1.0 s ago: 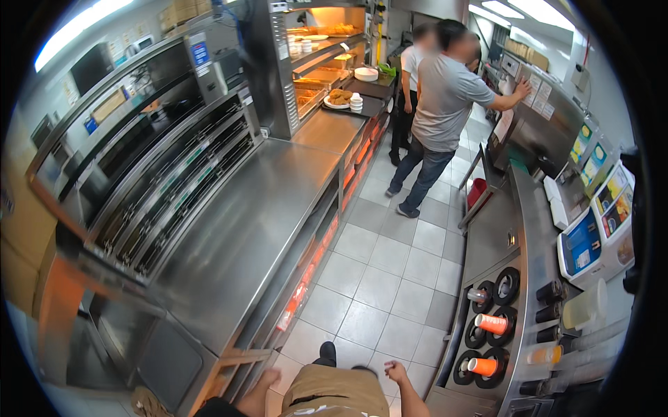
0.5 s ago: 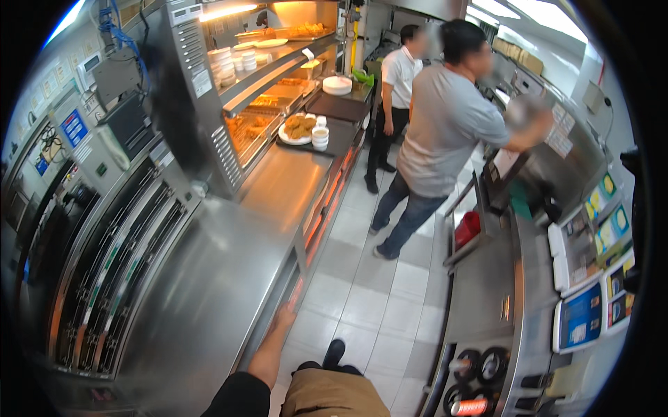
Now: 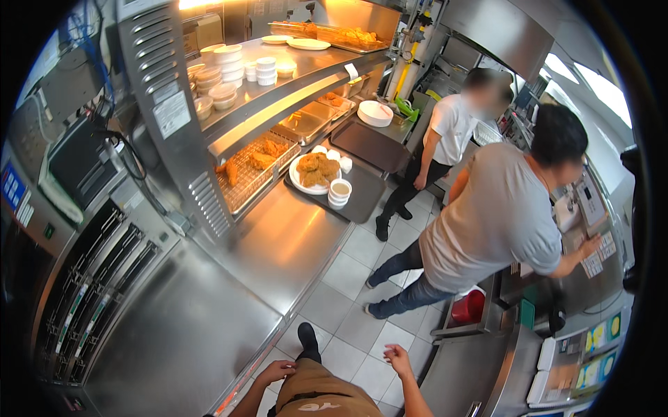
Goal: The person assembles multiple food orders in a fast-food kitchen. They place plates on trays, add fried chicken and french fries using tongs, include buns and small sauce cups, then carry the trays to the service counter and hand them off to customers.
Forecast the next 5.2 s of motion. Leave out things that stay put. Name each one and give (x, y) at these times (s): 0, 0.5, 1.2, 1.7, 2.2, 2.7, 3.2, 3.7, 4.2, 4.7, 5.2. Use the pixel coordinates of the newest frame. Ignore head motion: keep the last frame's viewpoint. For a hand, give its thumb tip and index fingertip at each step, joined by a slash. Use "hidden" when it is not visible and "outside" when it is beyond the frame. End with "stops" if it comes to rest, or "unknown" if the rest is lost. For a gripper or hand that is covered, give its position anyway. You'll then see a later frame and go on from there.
white paper order receipt: (352, 71) (352, 71) (352, 71) (352, 71) (352, 71) (350, 78) (341, 204) (334, 200) (339, 195) hidden hidden
empty dark brown serving tray: (369, 145) (369, 145) (363, 157) (352, 171) (348, 171) (348, 171) (348, 171) (348, 171) (348, 171) hidden hidden
black tray with chicken meal: (344, 186) (344, 186) (346, 186) (330, 208) (321, 215) (316, 220) (316, 220) (316, 220) (316, 220) (316, 220) hidden
white wrapped rice ball: (345, 165) (345, 165) (345, 165) (345, 165) (345, 165) (345, 165) (319, 188) (317, 185) (322, 188) hidden hidden
left hand: (292, 369)/(290, 362) (303, 222)/(302, 220) (306, 216)/(306, 216) (288, 238)/(287, 239) (275, 251)/(278, 253) (312, 244)/(310, 243) (326, 194)/(326, 186) (322, 194)/(325, 184) (308, 267)/(303, 258) (284, 325)/(276, 323) (328, 398)/(319, 395)
right hand: (387, 354)/(385, 347) (387, 208)/(388, 200) (387, 191)/(397, 186) (376, 205)/(385, 200) (374, 143)/(387, 134) (350, 88)/(354, 85) (347, 209)/(339, 205) (340, 204)/(334, 196) (375, 232)/(373, 226) (318, 277)/(314, 275) (319, 378)/(310, 383)

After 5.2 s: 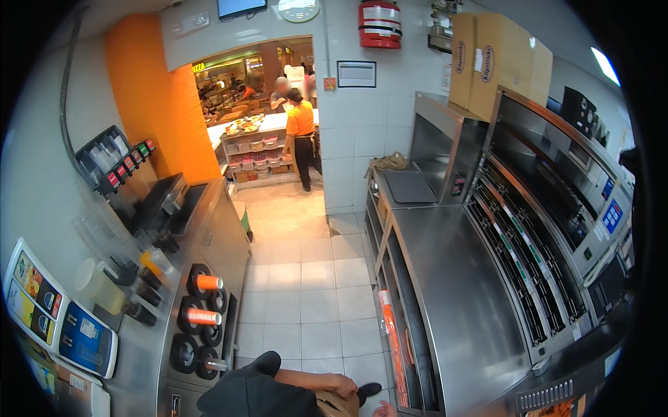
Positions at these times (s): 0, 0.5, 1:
left hand: (346, 399)/(352, 395) (318, 349)/(324, 343) (269, 313)/(271, 316)
right hand: (381, 413)/(384, 405) (370, 329)/(371, 323) (315, 283)/(313, 282)

